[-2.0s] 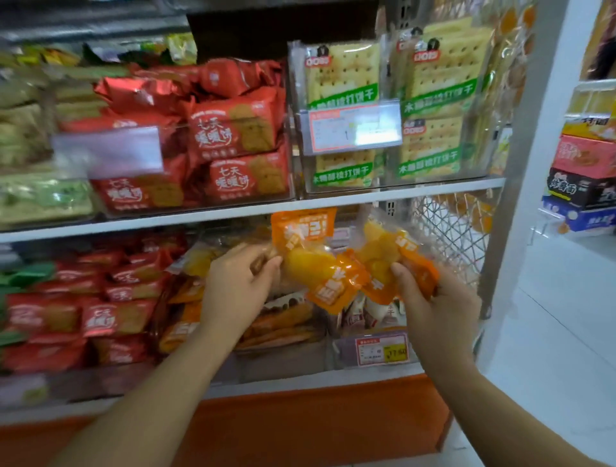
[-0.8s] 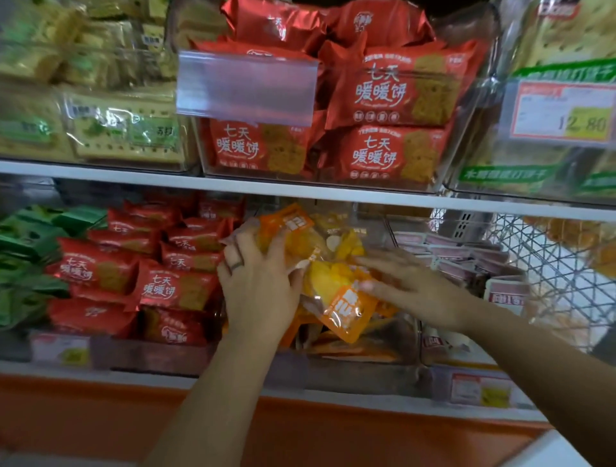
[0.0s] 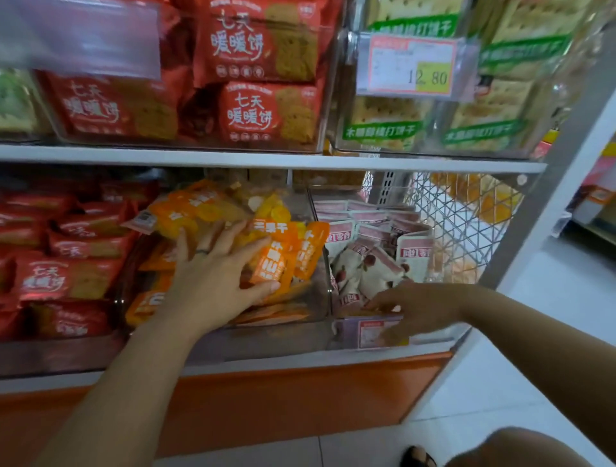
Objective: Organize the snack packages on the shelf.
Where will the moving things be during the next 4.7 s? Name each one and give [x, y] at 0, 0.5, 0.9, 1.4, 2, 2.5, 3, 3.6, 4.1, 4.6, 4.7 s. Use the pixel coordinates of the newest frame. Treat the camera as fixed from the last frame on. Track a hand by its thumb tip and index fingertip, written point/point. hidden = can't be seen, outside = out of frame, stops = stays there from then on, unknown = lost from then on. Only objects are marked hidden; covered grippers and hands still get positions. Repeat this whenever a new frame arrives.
bunch of orange dried mango packets: [231, 236] [231, 237] [233, 235] [222, 228] [235, 235] [238, 230] [232, 233] [206, 236] [184, 236] stops
orange dried mango packets: [304, 248] [304, 248] [304, 248] [304, 248] [304, 248] [304, 248] [304, 248] [283, 238] [274, 226] [294, 245] [294, 245]
orange dried mango packet: hidden [363, 305] [383, 230] [277, 209] hidden hidden hidden hidden hidden hidden hidden
left hand: [281, 282]/[272, 231] [278, 282]/[271, 230] [279, 281]/[273, 229] [274, 272]/[267, 204] [284, 267]/[285, 240] [285, 265]/[285, 233] [291, 299]/[284, 225] [242, 279]/[238, 218] [219, 291]/[207, 218] stops
right hand: [370, 340]/[359, 311] [359, 329]/[362, 322] [388, 226]/[379, 224] [275, 208]/[277, 196] [346, 347]/[328, 319] [373, 264]/[378, 260] [395, 296]/[410, 302] [300, 256]/[287, 235] [279, 232]/[273, 224] [298, 207]/[308, 220] [290, 188]/[307, 209]

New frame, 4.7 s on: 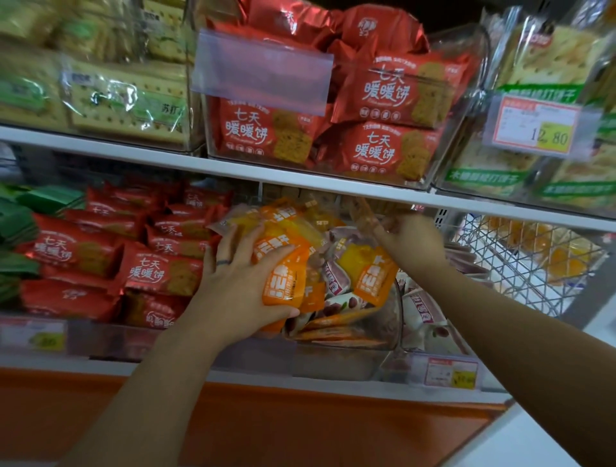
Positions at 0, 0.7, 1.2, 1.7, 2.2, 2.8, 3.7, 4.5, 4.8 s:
bunch of orange dried mango packets: [275, 248] [276, 251] [276, 252] [277, 251] [276, 252] [275, 251] [268, 245] [285, 254] [289, 253]
orange dried mango packets: [366, 270] [349, 280] [366, 271] [366, 271] [368, 257] [363, 235] stops
white and pink plum packet: [339, 306] [339, 306] [339, 306] [339, 306] [336, 300] [345, 288] [314, 297] [442, 284] [457, 308]
left hand: [299, 309]/[293, 235] [299, 312]/[294, 237] [298, 314]/[293, 239] [300, 312]/[295, 239] [299, 314]/[294, 239] [319, 323]/[295, 235] [308, 319]/[294, 242] [328, 312]/[310, 245] [328, 314]/[316, 246]
right hand: [369, 216]/[381, 238] [349, 295]/[359, 284] [366, 211]/[370, 205] [356, 237]/[356, 226] [334, 298]/[330, 294] [347, 275]/[349, 276] [301, 283]/[301, 288] [460, 270]/[460, 280] [462, 288]/[468, 278]

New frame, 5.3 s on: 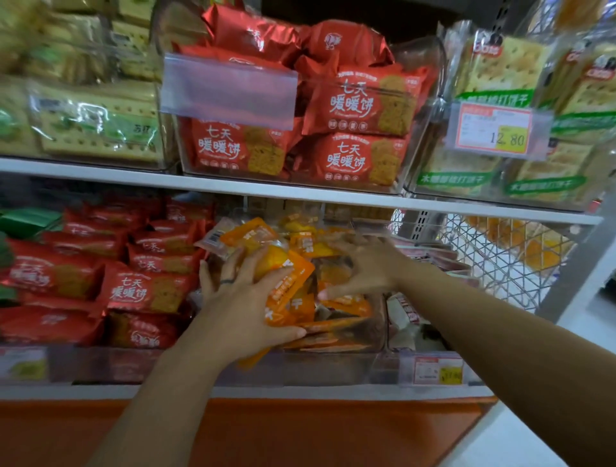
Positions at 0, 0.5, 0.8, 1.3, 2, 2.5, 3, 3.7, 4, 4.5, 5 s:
bunch of orange dried mango packets: [269, 265] [265, 265] [265, 263] [270, 261] [275, 264] [260, 279] [270, 266] [270, 250] [274, 252] [284, 249] [288, 251]
orange dried mango packets: [343, 289] [337, 292] [337, 293] [339, 288] [339, 288] hidden hidden [345, 288] [346, 290] [334, 288] [340, 263]
white and pink plum packet: hidden hidden hidden [329, 240] [417, 294] [405, 295] hidden hidden hidden hidden hidden
left hand: [306, 328]/[294, 259] [302, 327]/[289, 258] [302, 328]/[289, 258] [306, 323]/[292, 257] [324, 333]/[304, 261] [264, 258]/[275, 228] [231, 254]/[229, 226] [267, 267]/[265, 244] [291, 298]/[280, 236] [304, 301]/[306, 226] [311, 323]/[305, 239]
right hand: [320, 294]/[319, 235] [317, 284]/[321, 260] [317, 261]/[321, 276] [341, 231]/[346, 235] [416, 277]/[414, 278] [265, 329]/[270, 242] [279, 294]/[290, 235] [306, 243]/[301, 233] [301, 257]/[298, 231] [326, 319]/[295, 254] [334, 271]/[315, 244]

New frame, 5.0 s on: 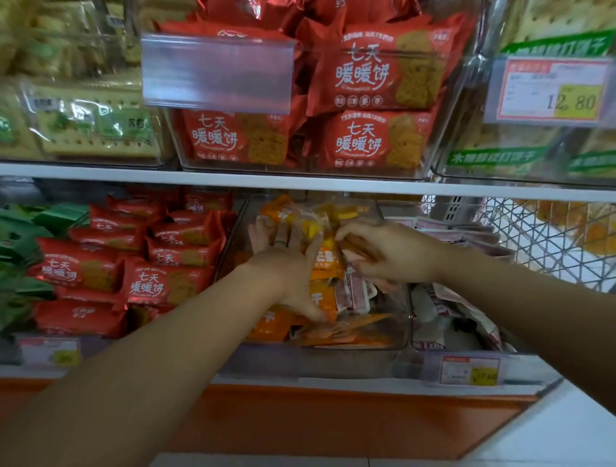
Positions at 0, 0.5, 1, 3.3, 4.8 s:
bunch of orange dried mango packets: [303, 241] [303, 240] [308, 252] [292, 232] [293, 235]
orange dried mango packets: [361, 250] [365, 250] [371, 246] [371, 248] [372, 272]
white and pink plum packet: [354, 291] [354, 291] [354, 291] [350, 280] [446, 315]
left hand: [328, 316]/[321, 227] [323, 297]/[319, 223] [341, 292]/[372, 265] [343, 266]/[335, 269] [336, 257]/[348, 256]
right hand: [352, 262]/[331, 233] [351, 246]/[338, 214] [367, 232]/[359, 211] [368, 233]/[357, 208] [429, 288]/[410, 257]

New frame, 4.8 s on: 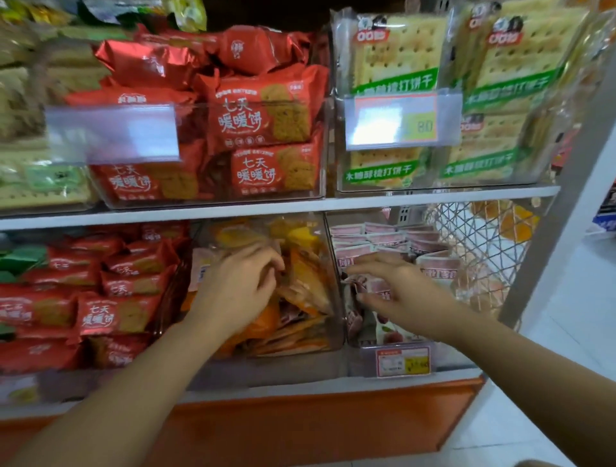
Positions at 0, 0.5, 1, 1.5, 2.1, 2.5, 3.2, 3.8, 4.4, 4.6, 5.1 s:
bunch of orange dried mango packets: [236, 255] [230, 257] [236, 258] [236, 258] [236, 258] [236, 258] [233, 260] [234, 270] [236, 270] [236, 266] [228, 261]
orange dried mango packets: [306, 281] [293, 269] [304, 265] hidden hidden hidden hidden hidden hidden hidden hidden
white and pink plum packet: [387, 313] [433, 319] [433, 319] [433, 319] [433, 319] [433, 319] [433, 319] [433, 319] [433, 319] [433, 319] hidden
white and pink plum packet: hidden hidden [274, 295] [271, 258] [383, 253] [380, 299] [351, 306] stops
white and pink plum packet: hidden hidden hidden hidden hidden hidden [304, 289] [304, 297] [314, 291] [327, 245] [409, 303]
orange dried mango packet: hidden hidden hidden [237, 340] [237, 340] [237, 340] [237, 340] [217, 340] [222, 344] [220, 339] [237, 351]
left hand: [272, 271]/[283, 269] [284, 299]/[300, 286] [289, 310]/[277, 304] [261, 247]/[256, 265] [318, 270]/[326, 241] [315, 302]/[332, 263] [287, 297]/[291, 286] [198, 292]/[209, 275] [198, 304]/[210, 276] [205, 294]/[220, 271] [289, 276]/[310, 247]
right hand: [355, 290]/[339, 264] [288, 300]/[269, 263] [320, 256]/[300, 243] [314, 274]/[303, 254] [381, 251]/[389, 237] [372, 291]/[362, 265] [330, 267]/[319, 261] [307, 301]/[299, 283] [299, 283]/[310, 274] [329, 237]/[336, 224] [398, 260]/[397, 246]

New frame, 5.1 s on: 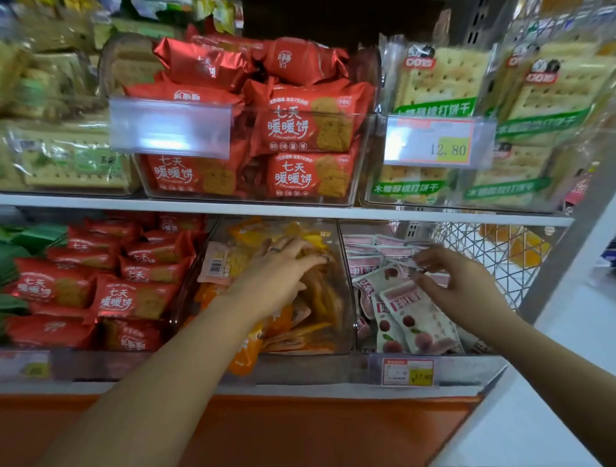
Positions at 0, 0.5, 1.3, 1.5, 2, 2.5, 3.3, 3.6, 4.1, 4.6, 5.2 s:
bunch of orange dried mango packets: [245, 258] [241, 261] [241, 261] [241, 261] [237, 260] [241, 259] [289, 241] [291, 244] [301, 244] [299, 247] [295, 248]
white and pink plum packet: [418, 316] [387, 331] stops
orange dried mango packet: [247, 347] [228, 333] [305, 243] [336, 284] hidden hidden [338, 299] stops
white and pink plum packet: hidden hidden hidden hidden hidden hidden [236, 272] [264, 275] [281, 276] [285, 280] [270, 268]
left hand: [303, 278]/[326, 252] [203, 304]/[211, 284] [194, 295]/[205, 285] [200, 293]/[211, 283] [171, 278]/[181, 266] [167, 280]/[177, 268] [221, 274]/[233, 261] [248, 271]/[261, 259] [283, 267]/[286, 263] [290, 296]/[295, 267] [261, 264]/[263, 256]
right hand: [412, 273]/[411, 260] [243, 362]/[229, 298] [329, 243]/[316, 229] [341, 273]/[321, 244] [236, 318]/[218, 244] [249, 283]/[218, 248] [315, 253]/[310, 225] [314, 256]/[321, 234] [306, 248]/[310, 236] [311, 253]/[312, 238] [312, 255]/[310, 238]

